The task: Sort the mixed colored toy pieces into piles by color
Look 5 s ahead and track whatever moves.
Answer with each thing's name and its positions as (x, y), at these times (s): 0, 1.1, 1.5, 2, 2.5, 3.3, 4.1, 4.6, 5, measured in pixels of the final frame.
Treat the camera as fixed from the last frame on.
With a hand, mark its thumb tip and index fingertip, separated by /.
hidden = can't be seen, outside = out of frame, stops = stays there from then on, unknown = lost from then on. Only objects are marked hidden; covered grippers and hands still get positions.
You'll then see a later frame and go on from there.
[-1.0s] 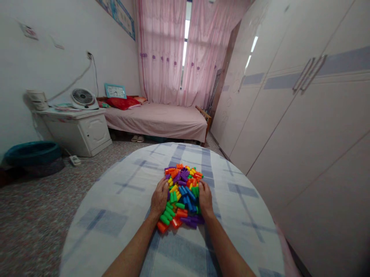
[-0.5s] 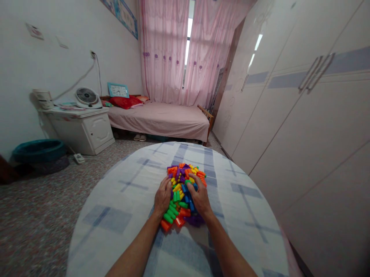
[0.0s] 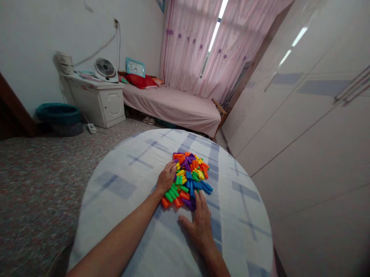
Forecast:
pile of mixed colored toy pieces: (186, 180) (186, 177) (184, 176) (187, 175) (189, 174) (186, 176) (192, 176) (193, 177) (198, 177)
left hand: (175, 166)/(178, 164) (175, 167)/(178, 164) (174, 166)/(178, 163) (168, 163)/(174, 161) (168, 163)/(175, 162) (171, 163)/(176, 163) (176, 167)/(177, 164) (178, 172)/(177, 168) (190, 163)/(190, 161)
right hand: (184, 214)/(196, 193) (201, 186)/(204, 178) (192, 169)/(200, 160) (164, 211)/(168, 188) (172, 197)/(169, 185) (197, 164)/(196, 160) (217, 182)/(214, 180) stops

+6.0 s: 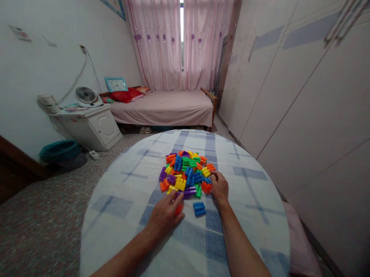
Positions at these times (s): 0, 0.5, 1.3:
left hand: (181, 210)/(185, 195) (199, 209)/(197, 189) (198, 209)/(201, 195)

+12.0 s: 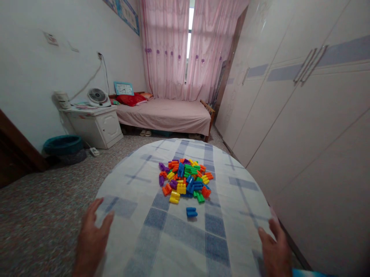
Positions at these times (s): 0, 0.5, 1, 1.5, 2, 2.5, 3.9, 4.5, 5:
orange toy piece: (209, 176) (209, 176) (209, 176) (209, 176) (209, 176) (209, 176) (206, 178) (226, 178) (224, 179)
left hand: (113, 211)/(104, 201) (183, 218)/(185, 195) (179, 185)/(179, 176) (163, 178)/(162, 172) (166, 177)/(166, 173) stops
right hand: (259, 226)/(270, 221) (197, 225)/(195, 205) (192, 189)/(191, 183) (208, 185)/(210, 180) (194, 187)/(197, 177) (205, 185)/(204, 180) (207, 181)/(209, 176) (225, 180)/(230, 178) (223, 181)/(226, 177)

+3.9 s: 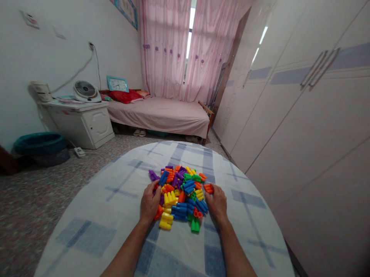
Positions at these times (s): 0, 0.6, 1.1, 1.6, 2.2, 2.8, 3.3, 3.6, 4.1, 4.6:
orange toy piece: (209, 189) (231, 189) (228, 189) stops
orange toy piece: (198, 185) (198, 185) (198, 185) (198, 185) (199, 188) (211, 187) (230, 188) (232, 189) (233, 190) (233, 192)
right hand: (208, 191)/(210, 184) (228, 190)/(233, 187) (226, 191)/(229, 186) (199, 192)/(198, 183) (200, 194)/(198, 186) (213, 190)/(212, 185) (231, 193)/(234, 188) (231, 193)/(234, 186) (221, 190)/(221, 182) (206, 184)/(201, 172)

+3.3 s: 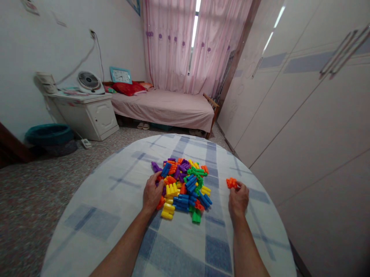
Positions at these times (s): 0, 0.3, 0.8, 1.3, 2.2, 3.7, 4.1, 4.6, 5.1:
orange toy piece: (205, 168) (205, 168) (205, 168) (205, 169) (223, 171) (228, 177) stops
left hand: (161, 180)/(162, 172) (161, 180)/(162, 172) (162, 180)/(162, 172) (162, 180)/(162, 172) (162, 180)/(162, 172) (165, 170)/(165, 164) (158, 170)/(158, 166) (158, 170)/(160, 169) (158, 170)/(160, 169)
right hand: (234, 187)/(237, 182) (234, 187)/(237, 181) (224, 184)/(225, 176) (208, 177)/(204, 166) (223, 176)/(223, 170) (210, 183)/(208, 179) (210, 184)/(208, 180) (209, 188)/(206, 183) (207, 191)/(204, 190)

